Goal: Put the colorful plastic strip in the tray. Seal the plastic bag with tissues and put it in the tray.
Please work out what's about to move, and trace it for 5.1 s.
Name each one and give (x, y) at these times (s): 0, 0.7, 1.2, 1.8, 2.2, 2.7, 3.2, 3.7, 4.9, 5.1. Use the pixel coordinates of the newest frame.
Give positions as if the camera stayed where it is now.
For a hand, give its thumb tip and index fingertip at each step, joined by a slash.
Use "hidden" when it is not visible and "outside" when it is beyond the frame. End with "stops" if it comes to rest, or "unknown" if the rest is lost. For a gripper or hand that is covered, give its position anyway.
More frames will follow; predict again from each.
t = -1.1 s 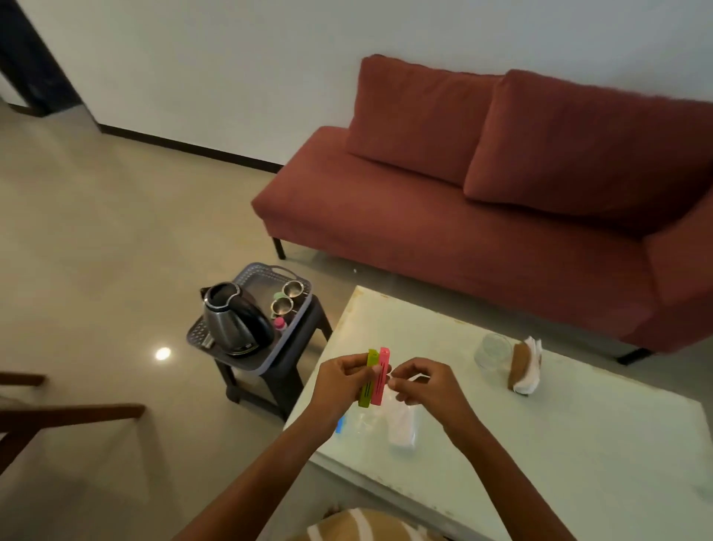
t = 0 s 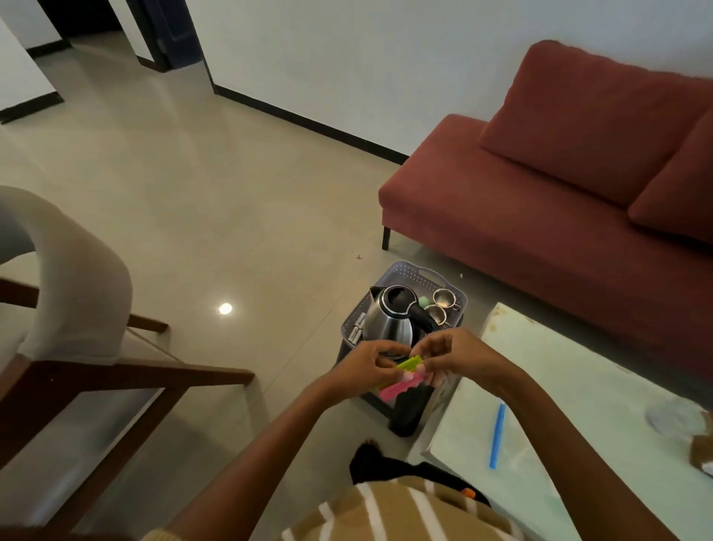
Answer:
green and pink plastic strips: (405, 377) (410, 258) (384, 296) (373, 310) (369, 310) (369, 310) hidden hidden hidden hidden
clear zip bag with tissues: (526, 448) (526, 448) (526, 448) (526, 448) (526, 448) (526, 448) (526, 448) (526, 448) (621, 344) (646, 331)
left hand: (409, 374)/(412, 349) (359, 254)/(363, 253) (359, 249)/(364, 249) (344, 266)/(350, 266) (351, 268)/(357, 269) (379, 301)/(386, 298) (455, 386)/(464, 390) (530, 450)/(538, 453) (673, 362)/(648, 338) (677, 326)/(694, 316)
right hand: (414, 366)/(409, 359) (424, 258)/(424, 249) (393, 285)/(390, 282) (386, 293)/(385, 298) (394, 283)/(390, 286) (426, 301)/(419, 296) (510, 464)/(503, 464) (598, 503)/(597, 493) (700, 415)/(703, 405) (686, 448)/(665, 433)

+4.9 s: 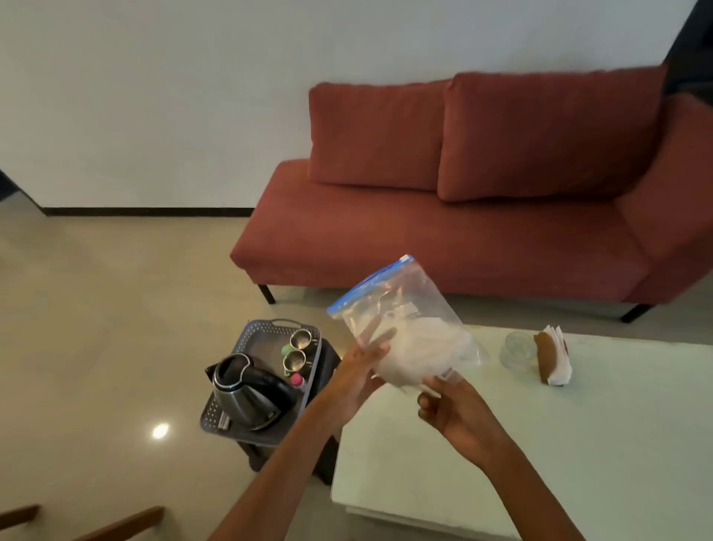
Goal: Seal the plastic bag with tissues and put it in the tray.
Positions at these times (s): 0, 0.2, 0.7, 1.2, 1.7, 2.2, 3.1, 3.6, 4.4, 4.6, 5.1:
clear zip bag with tissues: (408, 327) (403, 314) (397, 338) (397, 340) (401, 349) (418, 371) (418, 356) (415, 342) (406, 342) (408, 349) (334, 369)
left hand: (390, 345)/(388, 326) (361, 322)/(376, 305) (346, 324)/(358, 311) (341, 329)/(352, 330) (343, 326)/(346, 316) (360, 346)/(364, 326) (361, 330)/(360, 332) (344, 306)/(344, 311) (393, 375)/(370, 353) (379, 389)/(358, 373) (301, 343)/(292, 304)
right hand: (423, 381)/(424, 370) (419, 416)/(412, 407) (431, 350)/(418, 343) (442, 354)/(429, 345) (456, 345)/(443, 343) (467, 355)/(463, 348) (479, 342)/(482, 339) (454, 341)/(472, 310) (434, 361)/(430, 341) (437, 359)/(435, 340) (333, 350)/(330, 343)

